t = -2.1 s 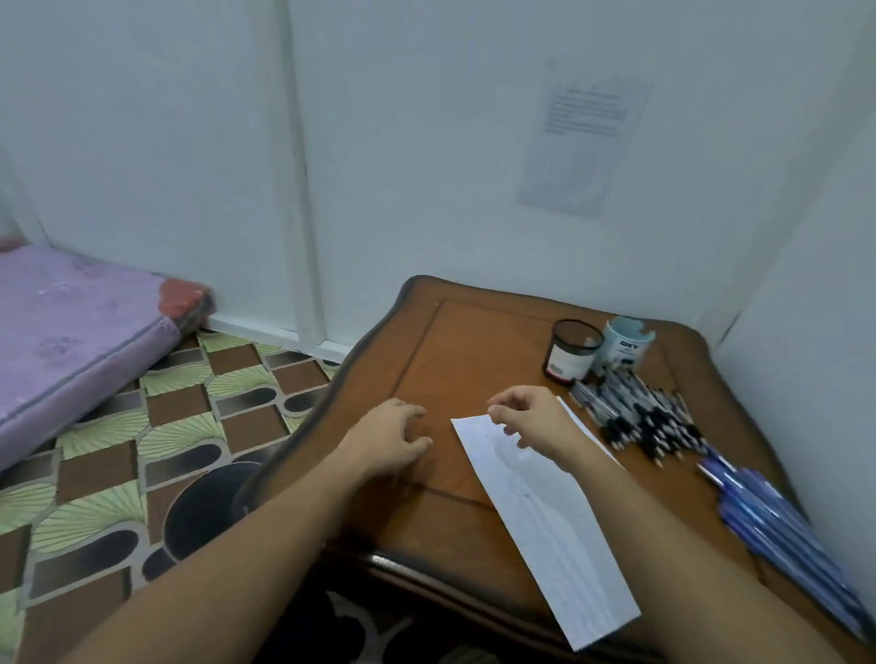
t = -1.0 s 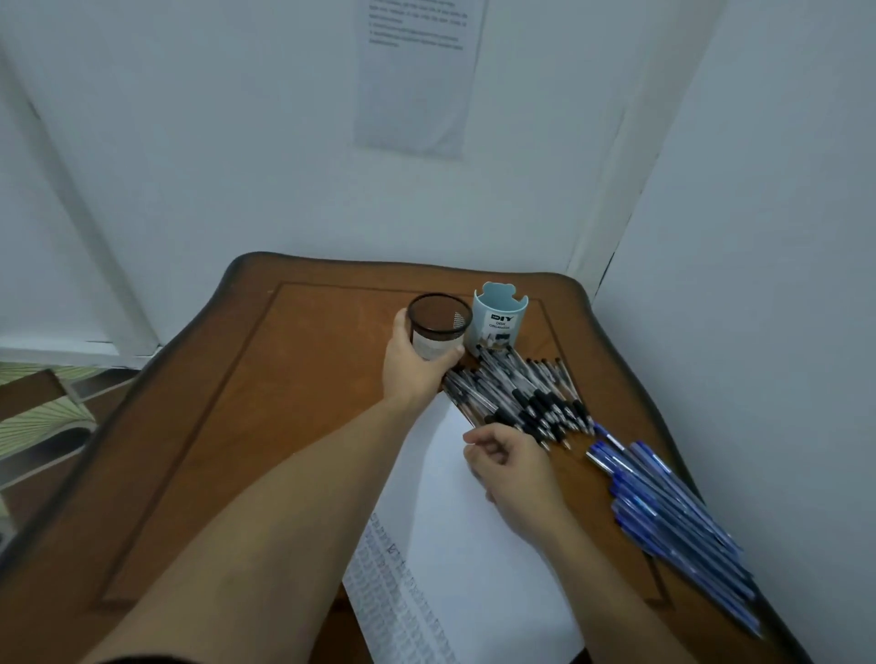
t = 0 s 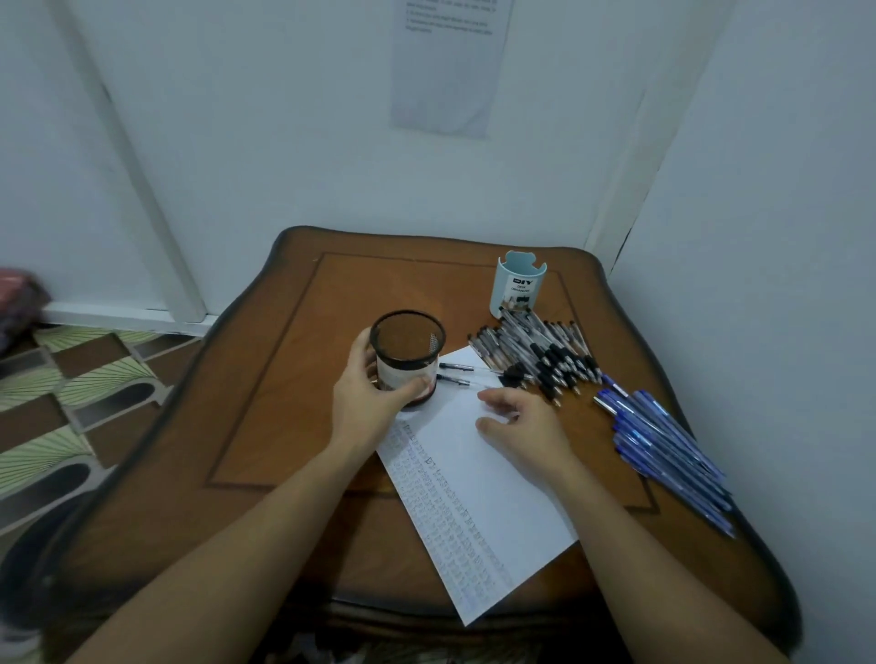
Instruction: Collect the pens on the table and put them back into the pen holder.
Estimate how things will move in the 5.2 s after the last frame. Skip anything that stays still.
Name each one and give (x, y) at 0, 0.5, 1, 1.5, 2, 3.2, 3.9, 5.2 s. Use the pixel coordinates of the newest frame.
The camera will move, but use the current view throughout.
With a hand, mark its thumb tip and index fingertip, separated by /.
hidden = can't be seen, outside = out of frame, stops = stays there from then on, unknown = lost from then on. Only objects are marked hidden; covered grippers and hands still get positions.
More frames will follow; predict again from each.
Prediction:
black mesh pen holder: (408, 356) (407, 375) stops
few black pens: (468, 379) (468, 379) (459, 382) (461, 355) (418, 332) (391, 345) stops
large bunch of black pens: (530, 350) (530, 350) (530, 350) (530, 350) (530, 350) (519, 345) (511, 342) (441, 295)
left hand: (430, 380)/(381, 324) (421, 402)/(371, 336) stops
right hand: (477, 418)/(476, 393) (480, 428)/(478, 404) (477, 380)/(475, 349) (481, 372)/(478, 376) (423, 319)/(421, 317) (502, 355)/(522, 321) (502, 361)/(503, 322) (419, 292)/(438, 275)

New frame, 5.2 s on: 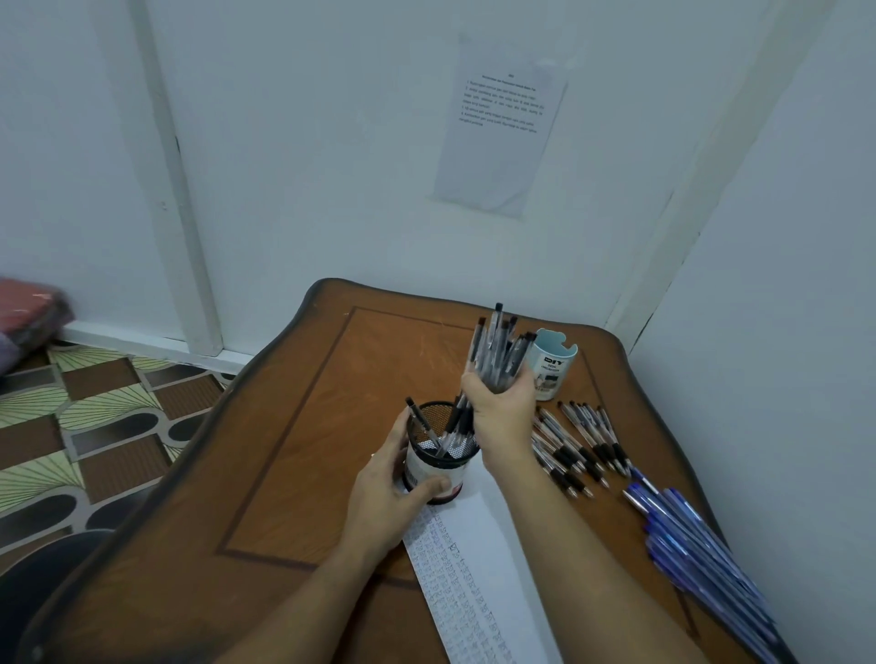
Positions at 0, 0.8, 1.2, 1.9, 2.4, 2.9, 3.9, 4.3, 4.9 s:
large bunch of black pens: (486, 376) (462, 404) (454, 408) stops
medium bunch of black pens: (595, 435) (595, 435) (595, 435) (571, 447) (540, 442) (544, 450) (537, 434) (553, 386) (498, 380)
left hand: (451, 485)/(415, 402) (445, 484)/(414, 404) (437, 480)/(405, 408) (432, 475)/(406, 407) stops
right hand: (463, 370)/(484, 355) (434, 409)/(450, 390) (438, 423)/(438, 406) (543, 425)/(559, 397) (495, 441)/(537, 396) (498, 447)/(538, 400) (522, 444)/(535, 435) (524, 388)/(530, 381) (466, 379)/(475, 377)

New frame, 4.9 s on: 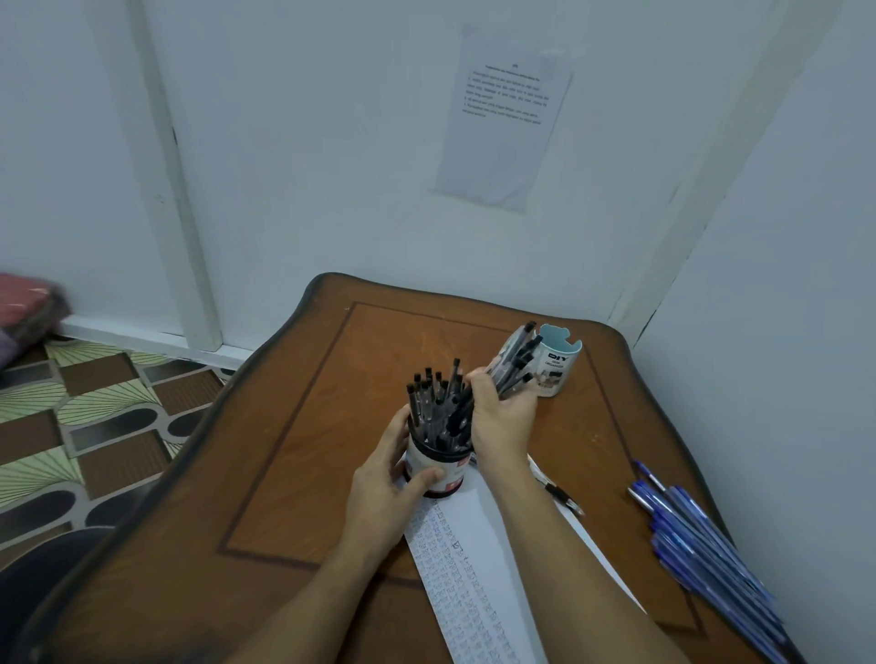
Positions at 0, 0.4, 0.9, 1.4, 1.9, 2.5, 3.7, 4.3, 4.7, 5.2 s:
medium bunch of black pens: (505, 376) (473, 389) (469, 408) hidden hidden hidden hidden hidden hidden hidden
small bunch of black pens: (556, 491) (556, 491) (556, 491) (509, 471) (513, 469) (509, 474) (506, 470) (541, 450) (547, 414) (513, 384)
right hand: (471, 375)/(480, 373) (447, 405)/(459, 406) (440, 451)/(459, 406) (490, 468)/(504, 429) (512, 465)/(499, 418) (484, 430)/(506, 446) (482, 470)/(498, 459) (512, 444)/(511, 446) (522, 387)/(510, 395) (500, 360)/(497, 360)

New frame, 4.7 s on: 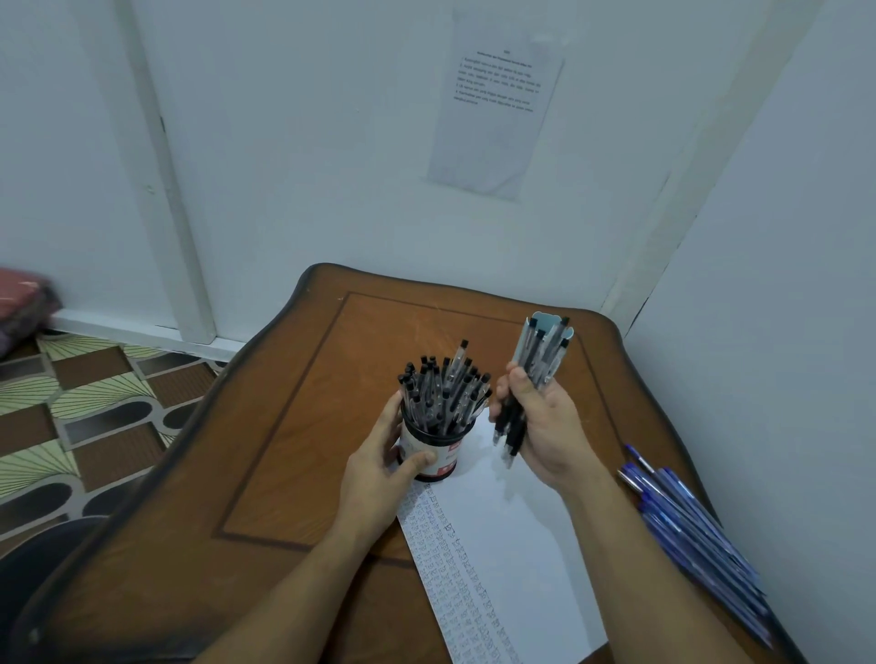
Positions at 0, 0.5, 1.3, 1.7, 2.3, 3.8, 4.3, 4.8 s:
black mesh pen holder: (433, 446) (431, 447) (434, 446) (432, 447) (431, 447) (478, 474) (479, 480) (480, 482)
white printed sheet of paper: (506, 550) (506, 550) (506, 550) (506, 550) (506, 550) (492, 586) stops
small bunch of black pens: (528, 386) (507, 364) (467, 377) (454, 378) hidden hidden hidden hidden
left hand: (427, 454)/(401, 390) (427, 452)/(398, 389) (427, 453)/(400, 391) (427, 454)/(400, 389) (455, 465)/(409, 386) (493, 516)/(483, 432) (491, 506)/(481, 434) (487, 510)/(479, 436)
right hand: (511, 371)/(500, 379) (490, 344)/(488, 346) (456, 388)/(457, 343) (448, 380)/(464, 332) (422, 444)/(453, 369) (465, 458)/(481, 408) (472, 482)/(487, 410) (498, 474)/(496, 393)

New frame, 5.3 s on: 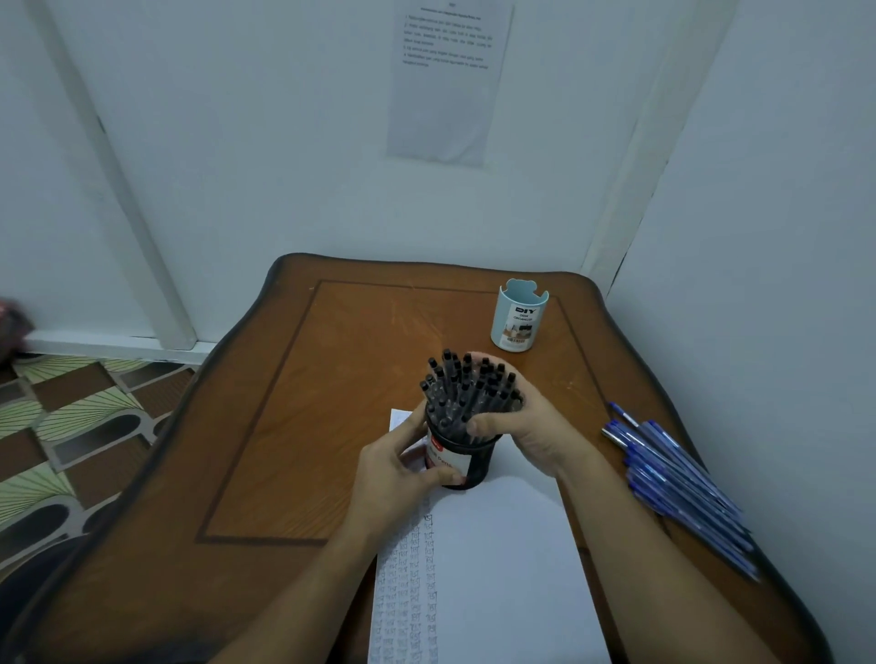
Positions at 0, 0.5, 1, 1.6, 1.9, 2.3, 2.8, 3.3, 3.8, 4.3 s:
black mesh pen holder: (460, 455) (460, 453) (462, 452) (433, 432) (414, 411) (410, 399) stops
light blue pen holder: (519, 315) (519, 315) (519, 315) (519, 315) (519, 315) (519, 315) (519, 315) (519, 315) (521, 360) (511, 430)
white printed sheet of paper: (479, 557) (479, 557) (479, 557) (464, 557) (458, 537) (473, 527) (467, 530) (475, 529) stops
left hand: (457, 483)/(441, 405) (448, 474)/(434, 407) (453, 470)/(433, 399) (438, 453)/(409, 371) (423, 431)/(388, 357) (419, 415)/(385, 352) (433, 419)/(399, 354) (422, 413)/(389, 354) stops
right hand: (463, 437)/(461, 365) (448, 432)/(460, 374) (474, 476)/(474, 407) (441, 433)/(448, 380) (431, 414)/(434, 363) (417, 395)/(434, 344) (433, 396)/(448, 353) (502, 322)/(564, 299) (506, 362)/(535, 331) (493, 452)/(522, 399)

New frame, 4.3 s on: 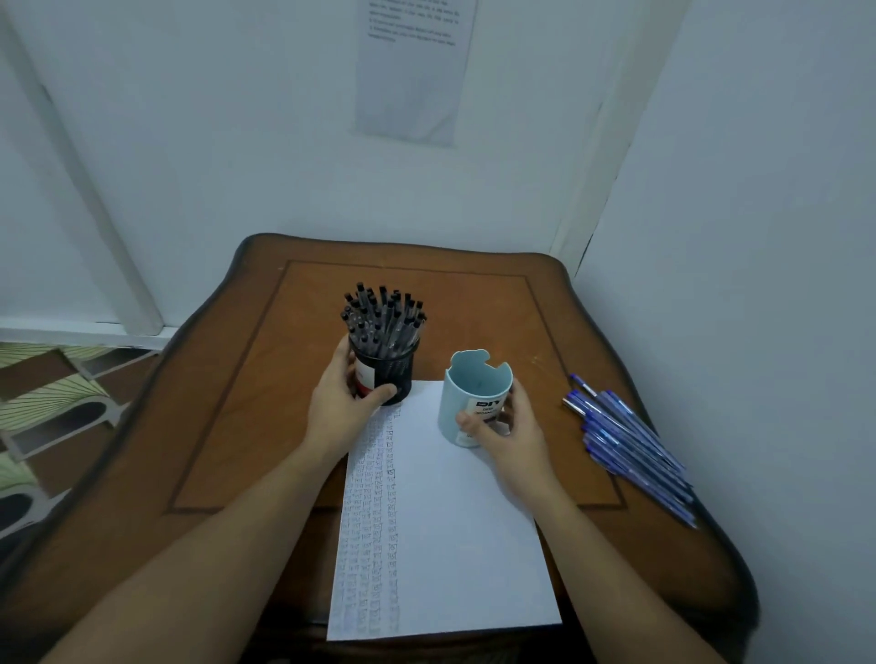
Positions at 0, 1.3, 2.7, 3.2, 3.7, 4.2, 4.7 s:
light blue pen holder: (474, 398) (473, 444) (473, 442) (473, 442) (472, 443) (468, 447) (470, 455)
bunch of blue pens: (632, 445) (631, 449) (550, 437) (555, 442) (570, 316) (508, 365) (480, 409)
left hand: (393, 387)/(362, 329) (482, 482)/(451, 417) (477, 484)/(449, 415) (477, 482)/(447, 413) (477, 482)/(444, 414) (477, 484)/(451, 415) (476, 483)/(457, 420)
right hand: (456, 419)/(485, 370) (625, 489)/(620, 404) (534, 458)/(548, 439) (544, 463)/(555, 447) (535, 325)/(538, 325) (471, 388)/(474, 391) (469, 440)/(460, 399)

